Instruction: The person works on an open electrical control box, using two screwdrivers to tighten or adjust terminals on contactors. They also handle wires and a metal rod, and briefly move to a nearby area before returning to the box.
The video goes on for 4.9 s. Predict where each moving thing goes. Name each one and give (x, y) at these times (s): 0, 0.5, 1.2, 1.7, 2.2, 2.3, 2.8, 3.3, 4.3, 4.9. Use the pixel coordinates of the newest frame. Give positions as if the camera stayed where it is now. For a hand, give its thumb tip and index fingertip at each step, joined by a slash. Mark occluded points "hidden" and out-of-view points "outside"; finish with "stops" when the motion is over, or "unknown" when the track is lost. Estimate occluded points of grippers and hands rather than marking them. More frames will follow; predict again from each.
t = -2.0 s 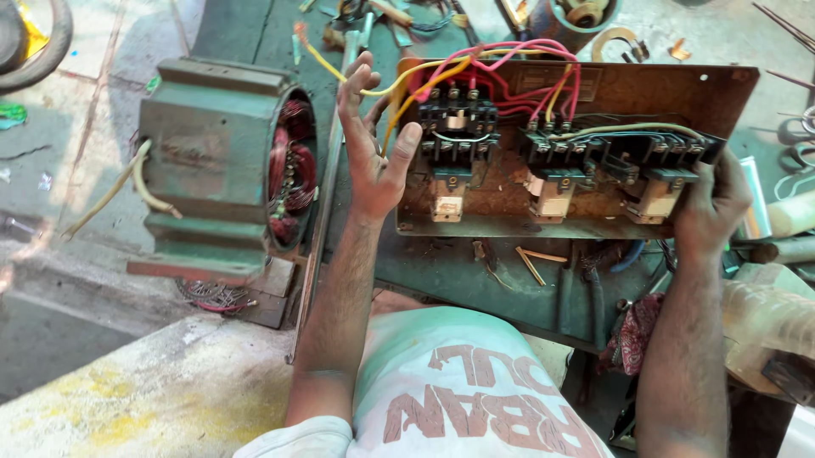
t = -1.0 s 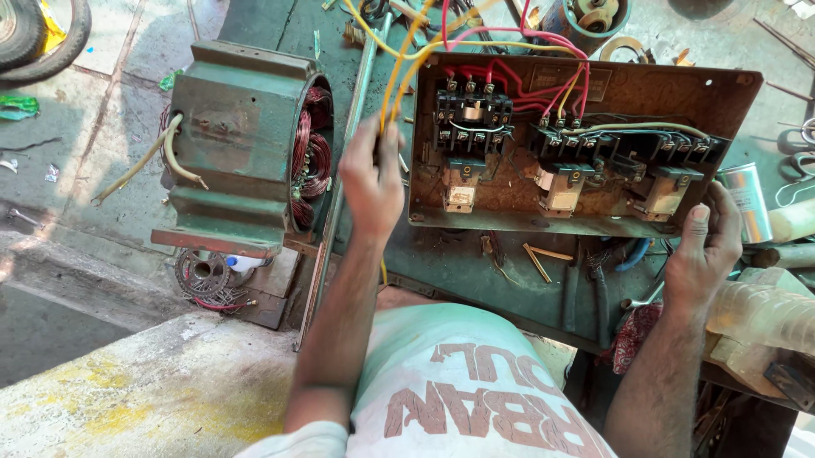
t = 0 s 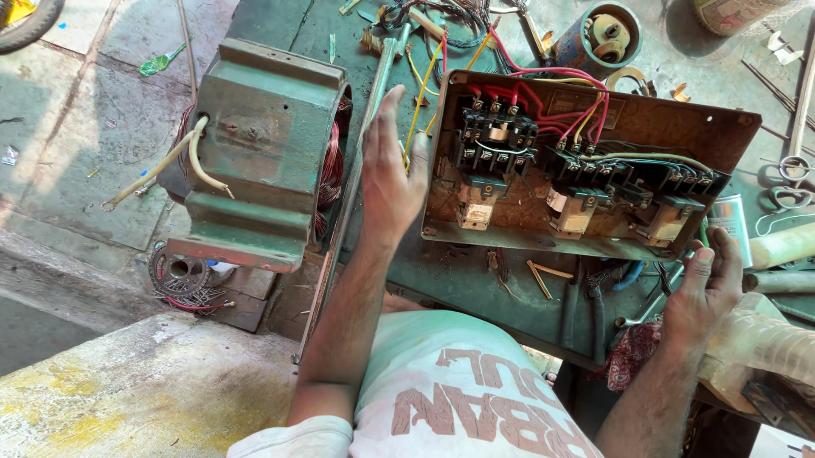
pair of yellow wires: (407, 150) (395, 187) (415, 160) (428, 171) (421, 157) (430, 152) (423, 144) (405, 147) (392, 188) (392, 189)
left hand: (420, 132)/(396, 83) (400, 189)/(383, 164) (419, 154)/(419, 148) (429, 172)/(422, 170) (411, 132)/(417, 128) (420, 106)/(429, 103) (402, 92)/(413, 87) (394, 111)/(406, 108) (394, 222)/(379, 186) (389, 192)/(382, 196)
right hand: (708, 241)/(722, 224) (684, 247)/(697, 233) (676, 265)/(694, 248) (669, 268)/(689, 249) (667, 272)/(684, 258) (648, 263)/(662, 249) (616, 265)/(632, 245) (616, 263)/(630, 245) (607, 254)/(621, 238) (616, 266)/(631, 248)

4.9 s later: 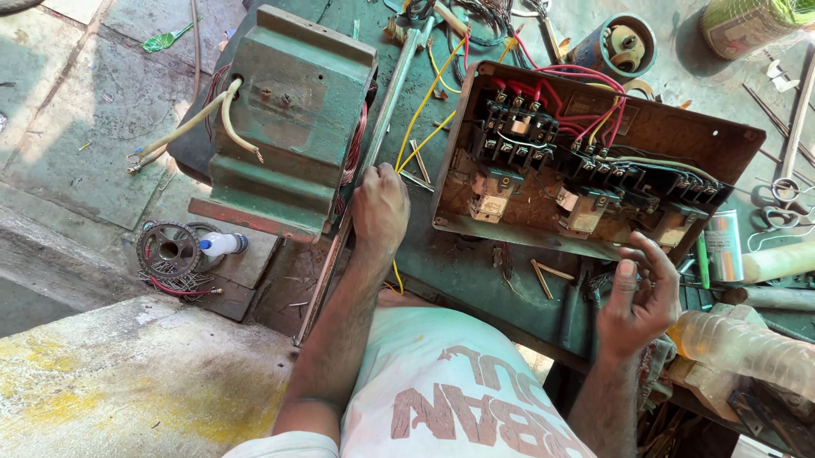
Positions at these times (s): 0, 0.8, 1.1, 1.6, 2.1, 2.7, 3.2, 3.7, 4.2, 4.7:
dark-handled pliers: (576, 303) (576, 303) (599, 310) (602, 318) (520, 329) (421, 229) (417, 231) (414, 231) (403, 220) (398, 223)
left hand: (396, 172)/(388, 176) (411, 183)/(401, 182) (414, 189)/(404, 190) (393, 195)/(391, 193) (399, 186)/(382, 166) (384, 193)/(367, 145) (386, 187)/(371, 146) (389, 208)/(377, 164) (383, 235)/(371, 226) (338, 284)/(328, 285)
right hand: (629, 259)/(646, 242) (580, 338)/(613, 324) (582, 347)/(608, 336) (588, 346)/(607, 353) (541, 388)/(546, 384) (426, 282)/(443, 273) (414, 287)/(441, 237) (404, 282)/(427, 239) (398, 291)/(420, 245) (359, 304)/(362, 249)

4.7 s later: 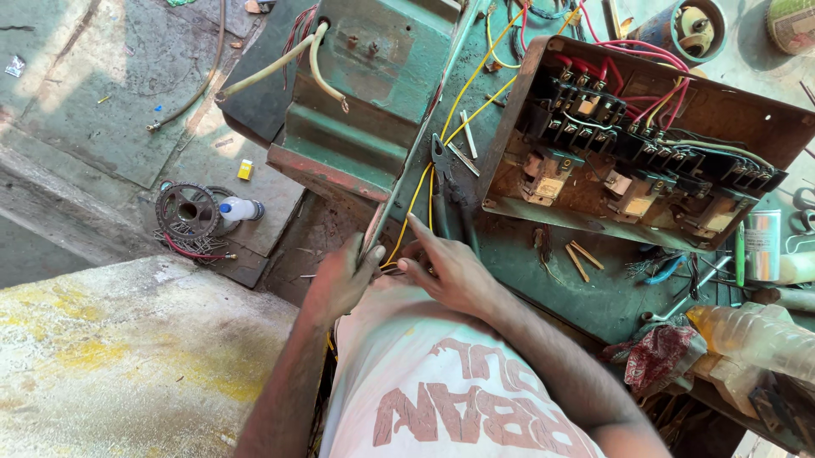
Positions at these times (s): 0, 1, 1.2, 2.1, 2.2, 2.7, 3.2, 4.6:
left hand: (382, 247)/(369, 249) (389, 240)/(377, 240) (353, 226)/(336, 224) (314, 253)/(302, 256) (309, 246)/(297, 250) (291, 221)/(244, 183) (262, 261)/(212, 291) outside
right hand: (406, 268)/(411, 215) (413, 275)/(405, 227) (436, 278)/(427, 247) (470, 280)/(469, 262) (464, 282)/(464, 266) (459, 266)/(474, 245) (641, 276)/(707, 242) outside

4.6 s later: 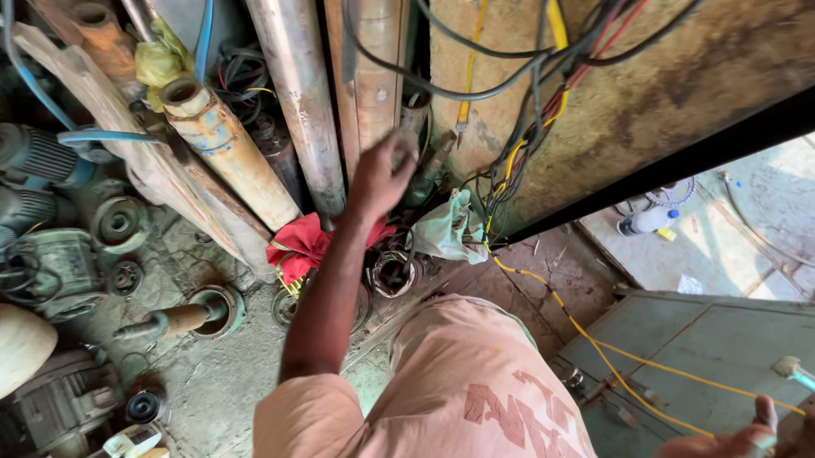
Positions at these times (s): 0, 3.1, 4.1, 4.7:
left hand: (420, 150)/(418, 130) (420, 128)/(415, 120) (580, 155)/(581, 150) outside
right hand: (754, 430)/(802, 412) (650, 246)/(664, 223) outside outside

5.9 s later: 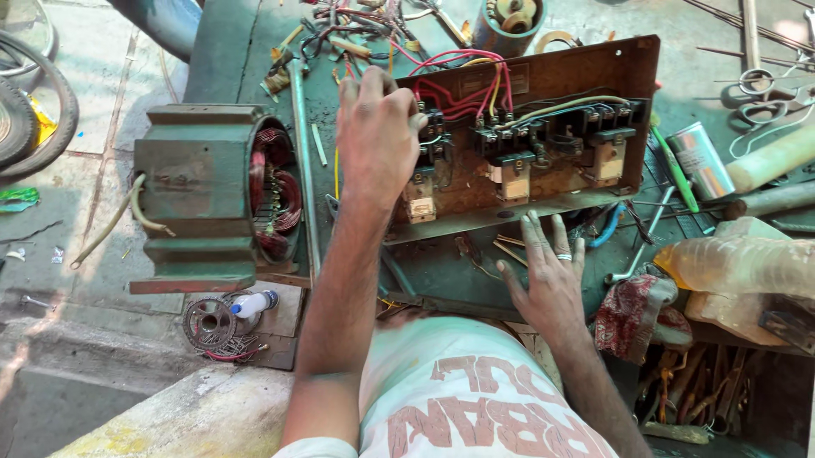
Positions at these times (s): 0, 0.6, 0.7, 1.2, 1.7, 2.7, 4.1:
left hand: (422, 118)/(412, 112) (411, 119)/(400, 105) (397, 116)/(389, 99) (407, 120)/(399, 111) (421, 120)/(407, 113) (424, 120)/(396, 112) (403, 122)/(392, 116)

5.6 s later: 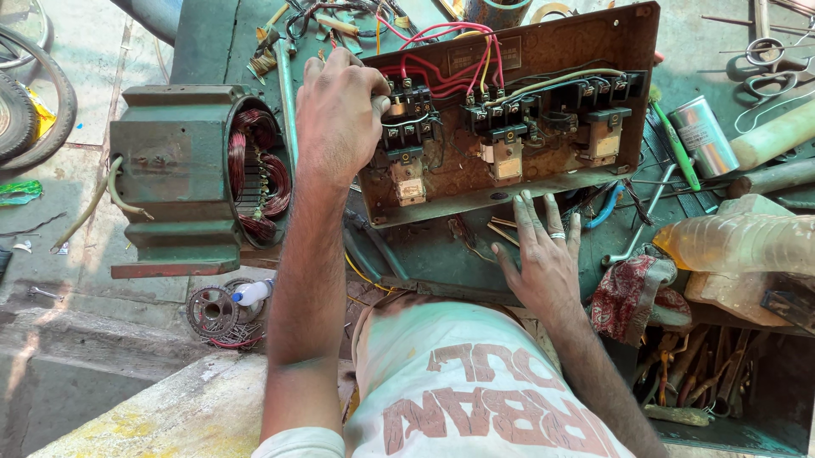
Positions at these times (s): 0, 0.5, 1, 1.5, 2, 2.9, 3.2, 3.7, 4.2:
left hand: (387, 103)/(384, 94) (413, 100)/(376, 90) (411, 100)/(380, 98) (380, 104)/(374, 97) (411, 99)/(376, 88) (384, 103)/(382, 95) (414, 101)/(378, 95) (413, 105)/(379, 99) (346, 132)/(322, 120)

